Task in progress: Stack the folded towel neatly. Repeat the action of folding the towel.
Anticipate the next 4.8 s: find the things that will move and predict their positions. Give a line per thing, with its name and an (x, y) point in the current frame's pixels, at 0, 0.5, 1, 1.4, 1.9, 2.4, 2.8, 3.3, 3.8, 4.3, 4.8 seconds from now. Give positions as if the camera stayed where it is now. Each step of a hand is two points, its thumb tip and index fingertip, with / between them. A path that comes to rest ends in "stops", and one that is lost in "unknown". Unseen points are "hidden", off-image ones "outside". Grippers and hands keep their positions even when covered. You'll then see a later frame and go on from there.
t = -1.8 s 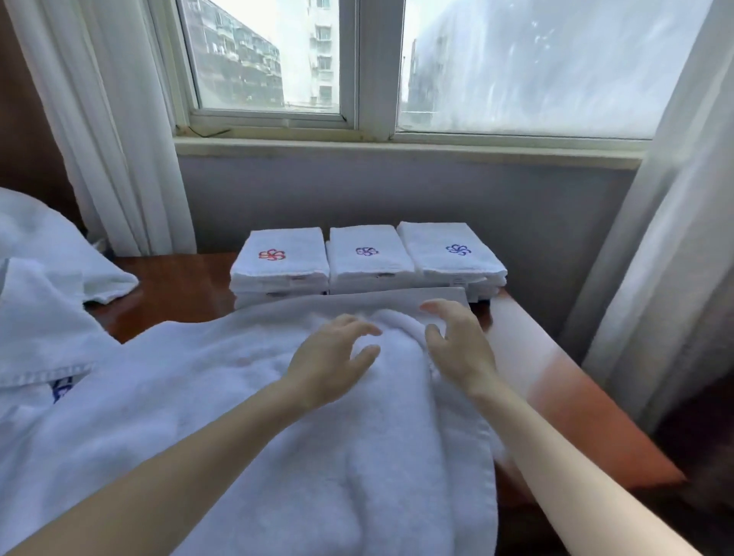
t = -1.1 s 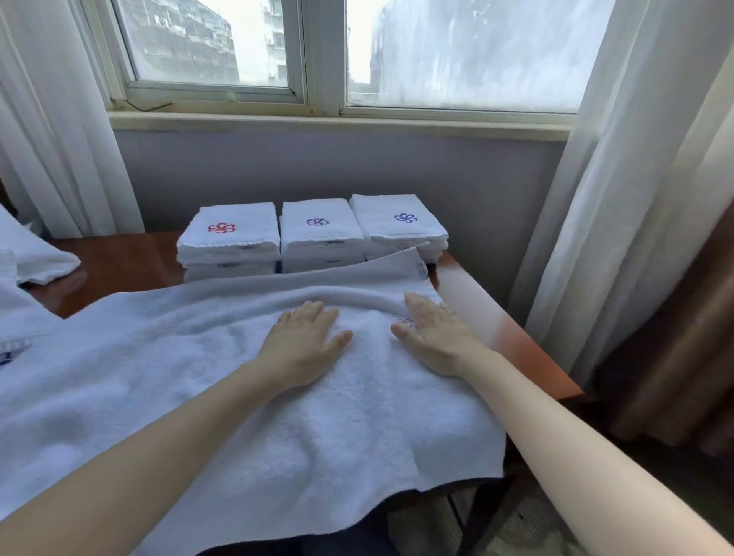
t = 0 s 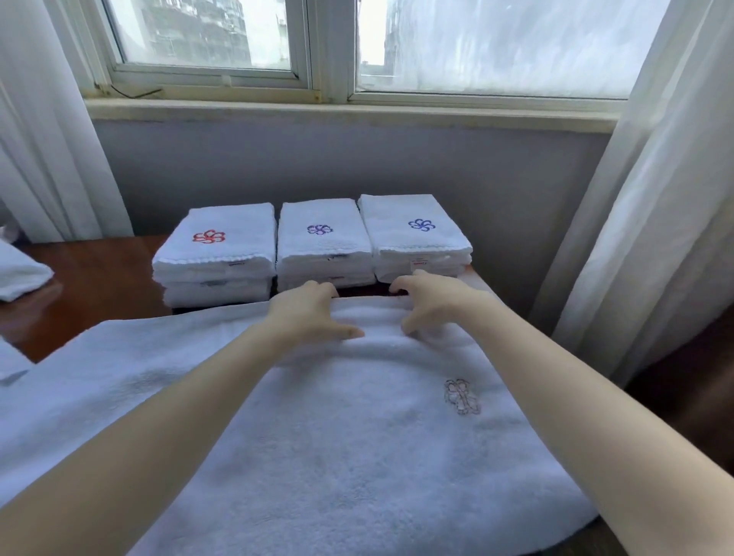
white towel with red flower emblem: (292, 430) (294, 434) (268, 470) (244, 536) (224, 471) (261, 402) (268, 389) (267, 388) (277, 444) (237, 444) (214, 437)
left hand: (361, 326)/(335, 296) (338, 264)/(328, 263) (364, 298)/(349, 286) (381, 427)/(352, 411) (385, 415)/(380, 365) (402, 362)/(392, 317) (381, 355)/(383, 342) (387, 345)/(386, 347) (335, 326)/(341, 329) (65, 367)/(73, 351) (17, 394)/outside
right hand: (406, 327)/(390, 292) (421, 265)/(413, 260) (473, 277)/(442, 276) (477, 419)/(462, 403) (426, 393)/(433, 354) (429, 343)/(435, 311) (449, 344)/(440, 310) (526, 326)/(499, 319) (399, 314)/(379, 315) (140, 335)/(115, 322) (100, 336)/(84, 340)

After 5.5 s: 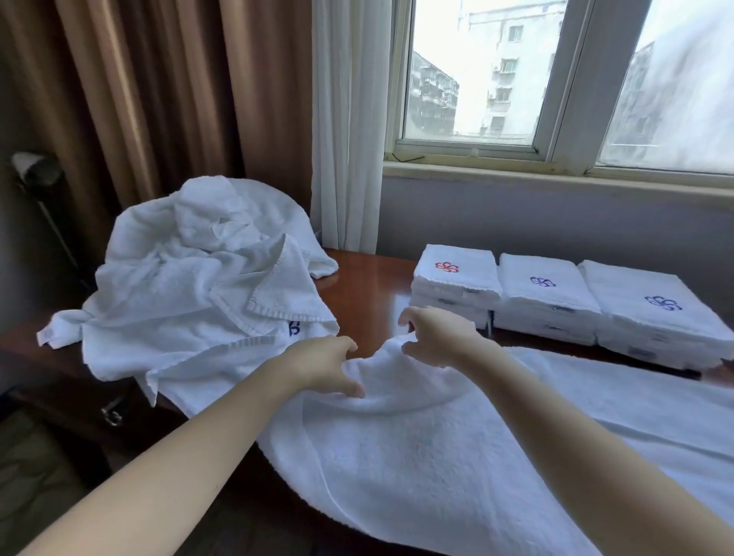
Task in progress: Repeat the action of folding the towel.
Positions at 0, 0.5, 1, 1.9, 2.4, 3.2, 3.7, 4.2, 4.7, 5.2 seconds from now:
white towel with red flower emblem: (487, 447) (469, 443) (468, 416) (406, 394) (410, 408) (505, 436) (483, 419) (479, 418) (490, 417) (485, 427)
left hand: (364, 390)/(357, 341) (362, 390)/(362, 369) (350, 280)/(332, 292) (275, 297)/(285, 294) (230, 287)/(238, 281) (336, 361)/(343, 334) (323, 338)/(343, 323) (289, 337)/(306, 333) (336, 360)/(337, 341) (271, 422)/(283, 425)
right hand: (409, 342)/(402, 326) (388, 359)/(360, 357) (391, 255)/(384, 246) (280, 256)/(282, 258) (285, 289)/(279, 287) (413, 379)/(422, 352) (420, 361)/(425, 351) (420, 364)/(416, 368) (396, 367)/(401, 347) (329, 411)/(322, 410)

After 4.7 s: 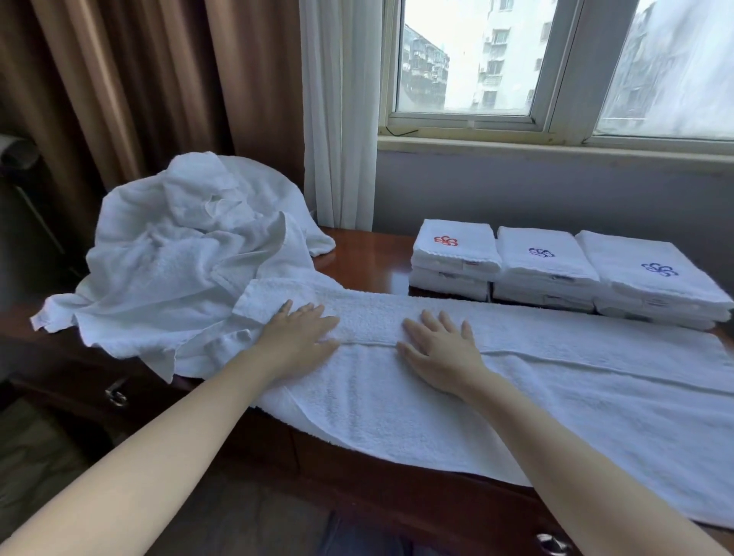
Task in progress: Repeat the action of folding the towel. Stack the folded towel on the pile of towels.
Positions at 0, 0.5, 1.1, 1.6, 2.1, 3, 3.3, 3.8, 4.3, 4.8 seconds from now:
white towel with red flower emblem: (493, 384) (492, 392) (509, 366) (484, 337) (486, 340) (423, 337) (445, 341) (465, 342) (459, 342) (456, 360)
left hand: (339, 335)/(339, 317) (279, 395)/(291, 398) (278, 297)/(271, 309) (310, 265)/(303, 277) (302, 289)/(313, 285) (527, 333)/(552, 320) (569, 353)/(602, 346) (590, 318)/(593, 312) (585, 323)/(597, 318) (641, 383)/(644, 357)
right hand: (400, 339)/(403, 321) (336, 382)/(329, 383) (397, 333)/(398, 340) (414, 275)/(424, 290) (401, 298)/(420, 302) (607, 371)/(596, 342) (656, 398)/(633, 364) (729, 345)/(707, 313) (630, 350)/(624, 333) (679, 389)/(681, 361)

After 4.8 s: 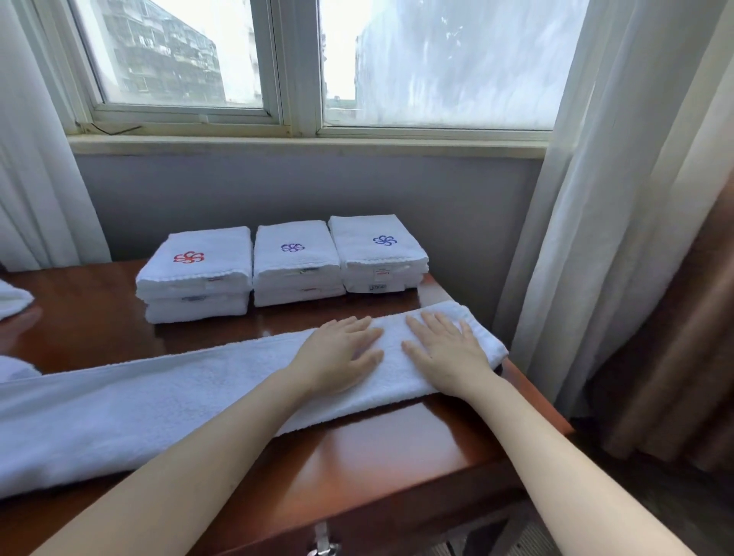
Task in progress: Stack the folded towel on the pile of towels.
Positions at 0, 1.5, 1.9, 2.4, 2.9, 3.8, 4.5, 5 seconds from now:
white towel with red flower emblem: (218, 395) (250, 393) (249, 390) (299, 397) (357, 375) (312, 379) (262, 388) (274, 386)
left hand: (379, 347)/(381, 322) outside outside (200, 297)/(207, 313) (219, 350)/(229, 330) (202, 382)/(198, 338) (375, 359)/(374, 323) (420, 368)/(420, 335)
right hand: (406, 339)/(408, 313) (58, 451)/(83, 387) (49, 455)/(79, 386) (189, 288)/(153, 315) (274, 368)/(285, 321) (224, 380)/(231, 342) (429, 343)/(431, 313) (450, 351)/(456, 323)

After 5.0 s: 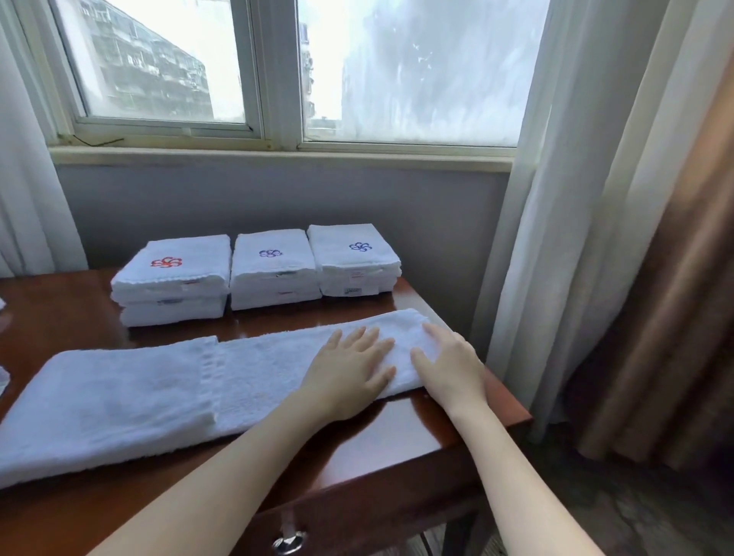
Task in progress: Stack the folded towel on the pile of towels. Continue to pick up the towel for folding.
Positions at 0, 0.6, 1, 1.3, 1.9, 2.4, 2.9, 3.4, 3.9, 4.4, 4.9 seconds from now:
white towel with red flower emblem: (247, 384) (210, 392) (195, 384) (133, 376) (149, 395) (159, 395) (161, 402) (194, 420) (216, 420) (202, 408) (133, 245)
left hand: (389, 364)/(390, 334) (342, 257)/(370, 297) (216, 298)/(226, 293) (93, 287)/(112, 293) (34, 364)/(41, 320) (117, 350)/(135, 332) (122, 371)/(121, 337) (176, 399)/(159, 357) (155, 447)/(179, 375) (124, 473)/(148, 352) (61, 292)/(67, 193)
right hand: (418, 347)/(425, 321) (339, 323)/(394, 251) (232, 330)/(235, 239) (164, 327)/(150, 243) (167, 364)/(177, 337) (163, 365)/(182, 332) (197, 347)/(194, 338) (248, 363)/(274, 318) (261, 398)/(261, 365) (271, 425)/(251, 324) (210, 272)/(181, 182)

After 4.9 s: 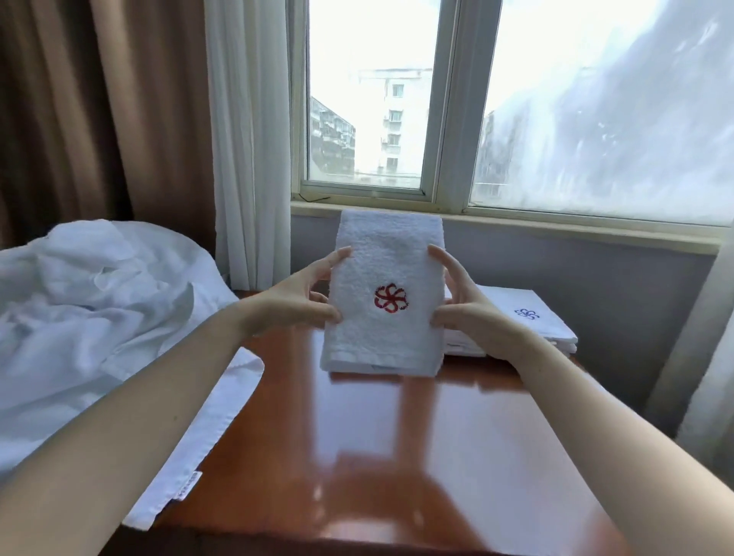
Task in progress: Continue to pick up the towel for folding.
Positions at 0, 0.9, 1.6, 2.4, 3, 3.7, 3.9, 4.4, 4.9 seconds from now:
white towel with red flower emblem: (387, 293) (370, 282) stops
white towel with blue flower emblem: (126, 401) (126, 401) (126, 401) (126, 401) (159, 411) (173, 429) (206, 432) (376, 464) (459, 475)
left hand: (342, 320)/(354, 252) (342, 285)/(344, 264) (336, 295)/(333, 274) (157, 435)/(147, 415) (216, 311)/(209, 300) (297, 349)/(276, 369) (345, 346)/(340, 350) (441, 380)/(456, 353) (491, 413)/(507, 403)
right hand: (436, 324)/(424, 250) (399, 290)/(395, 264) (375, 278)/(374, 258) (216, 418)/(197, 381) (235, 280)/(231, 282) (305, 330)/(293, 324) (358, 328)/(341, 313) (549, 348)/(528, 341) (564, 402)/(554, 388)

